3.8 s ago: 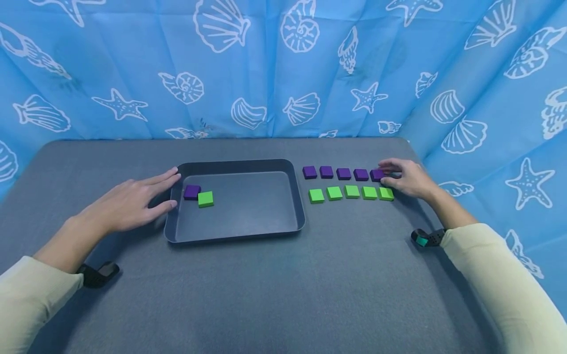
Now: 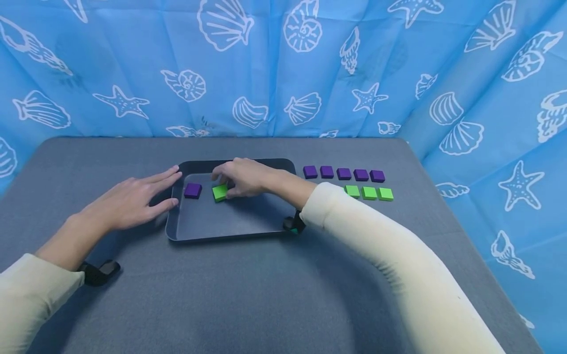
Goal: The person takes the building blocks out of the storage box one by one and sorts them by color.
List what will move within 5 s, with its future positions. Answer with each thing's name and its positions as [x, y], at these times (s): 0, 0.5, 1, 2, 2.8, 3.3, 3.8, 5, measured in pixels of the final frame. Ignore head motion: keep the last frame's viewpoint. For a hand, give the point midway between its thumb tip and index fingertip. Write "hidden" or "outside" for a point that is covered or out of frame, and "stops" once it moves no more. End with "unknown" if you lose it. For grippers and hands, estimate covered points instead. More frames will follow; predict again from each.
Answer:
green square block: [221, 193] [253, 200] [292, 188] [380, 186] [401, 192] stops
right hand: [223, 189] [256, 195] [297, 186] [389, 184] [411, 189] [409, 192] [389, 171] [236, 171]

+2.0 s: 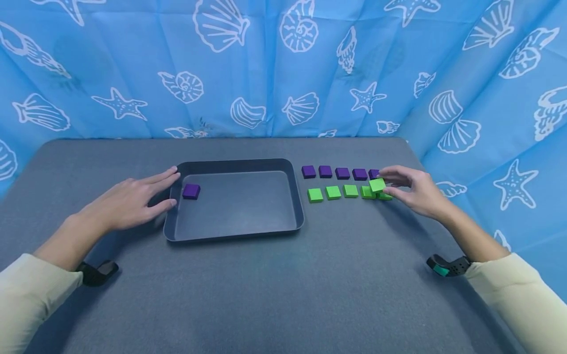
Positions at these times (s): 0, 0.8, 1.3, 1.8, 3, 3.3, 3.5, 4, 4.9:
green square block: [377, 186] [399, 192] stops
right hand: [387, 183] [410, 189] [408, 191] [387, 171] [234, 172] [208, 180] [201, 186] [191, 191] [194, 187]

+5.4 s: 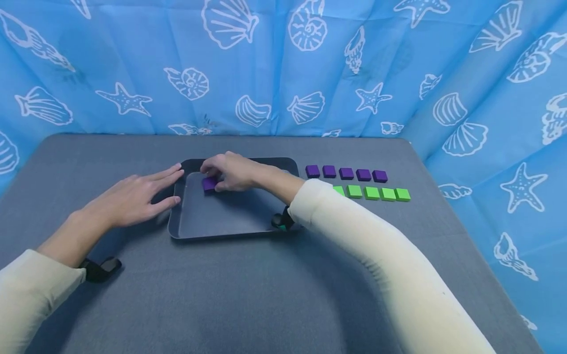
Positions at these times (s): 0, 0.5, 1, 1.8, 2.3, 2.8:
purple square block: [210, 184] [249, 177] [307, 162] [370, 163] [392, 170] [395, 175]
right hand: [213, 181] [253, 175] [312, 160] [377, 161] [399, 169] [401, 174]

